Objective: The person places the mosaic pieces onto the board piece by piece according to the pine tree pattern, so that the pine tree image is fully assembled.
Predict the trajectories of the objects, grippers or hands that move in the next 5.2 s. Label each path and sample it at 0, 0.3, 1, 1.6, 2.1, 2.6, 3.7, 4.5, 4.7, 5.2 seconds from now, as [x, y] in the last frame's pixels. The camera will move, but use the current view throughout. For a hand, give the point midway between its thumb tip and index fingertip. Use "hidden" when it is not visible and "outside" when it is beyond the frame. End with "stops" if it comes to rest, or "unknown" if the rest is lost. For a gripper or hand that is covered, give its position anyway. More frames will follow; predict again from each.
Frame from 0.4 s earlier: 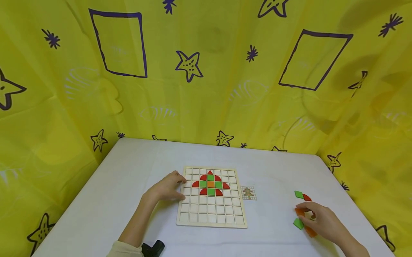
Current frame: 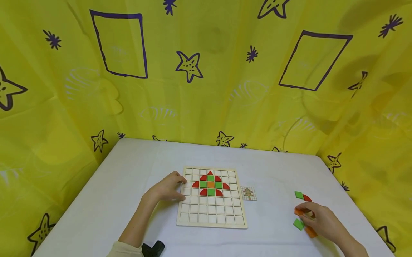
orange square tile: [299, 212] [295, 210] [269, 202] [249, 199] [234, 199] [218, 201] [212, 200] stops
right hand: [301, 216] [297, 215] [271, 205] [252, 202] [236, 200] [220, 203] [229, 202] [262, 203] [267, 203] [284, 198]

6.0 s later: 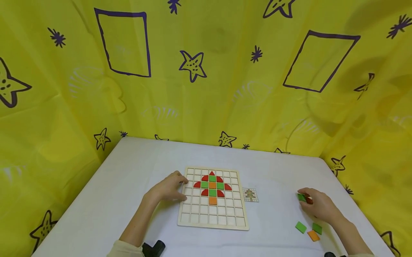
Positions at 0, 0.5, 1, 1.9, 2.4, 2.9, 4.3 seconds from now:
green square tile: [302, 198] [299, 197] [292, 200] [270, 201] [254, 200] [239, 200] [221, 202]
right hand: [303, 199] [301, 200] [294, 203] [273, 204] [257, 203] [242, 203] [230, 206]

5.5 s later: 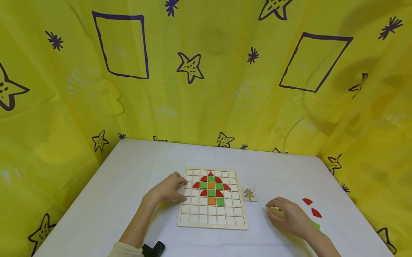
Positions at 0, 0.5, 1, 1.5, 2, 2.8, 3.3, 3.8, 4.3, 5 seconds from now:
green square tile: [299, 225] [299, 225] [299, 225] [300, 224] [287, 217] [257, 206] [239, 202] [224, 201] [209, 202] [203, 201]
right hand: [270, 212] [284, 218] [295, 224] [298, 226] [285, 221] [256, 207] [239, 204] [224, 205] [209, 203] [203, 203]

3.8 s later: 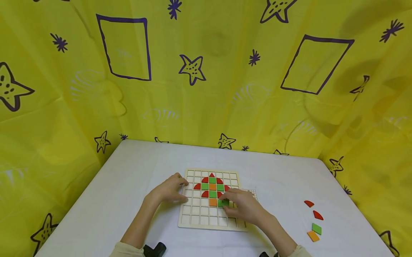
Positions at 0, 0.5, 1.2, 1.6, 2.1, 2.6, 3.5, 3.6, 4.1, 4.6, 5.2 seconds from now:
green square tile: [225, 203] [210, 203] [204, 202] stops
right hand: [225, 206] [210, 204] [204, 204] [214, 206] [227, 209] [245, 210] [275, 210] [279, 210] [295, 210] [312, 213] [318, 216]

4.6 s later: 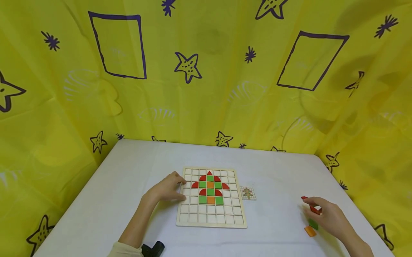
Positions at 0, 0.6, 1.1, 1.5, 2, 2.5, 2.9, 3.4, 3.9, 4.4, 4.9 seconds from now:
red quarter-circle tile: [314, 210] [314, 210] [315, 209] [310, 209] [295, 206] [279, 203] [267, 203] [256, 202] [242, 200] [233, 201] [228, 201]
right hand: [308, 209] [315, 211] [314, 211] [309, 210] [294, 208] [279, 207] [268, 205] [256, 204] [242, 203] [232, 205] [227, 205]

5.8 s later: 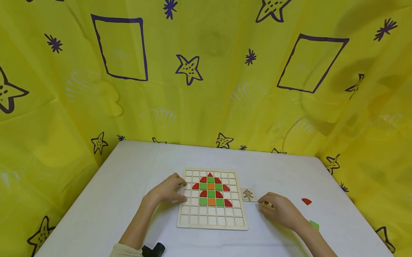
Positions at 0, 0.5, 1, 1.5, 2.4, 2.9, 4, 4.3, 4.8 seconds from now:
red quarter-circle tile: [306, 201] [306, 201] [306, 201] [307, 202] [295, 203] [278, 202] [239, 201] [229, 199] [211, 201]
right hand: [263, 207] [283, 206] [304, 204] [307, 204] [297, 206] [280, 205] [241, 204] [231, 202] [214, 204]

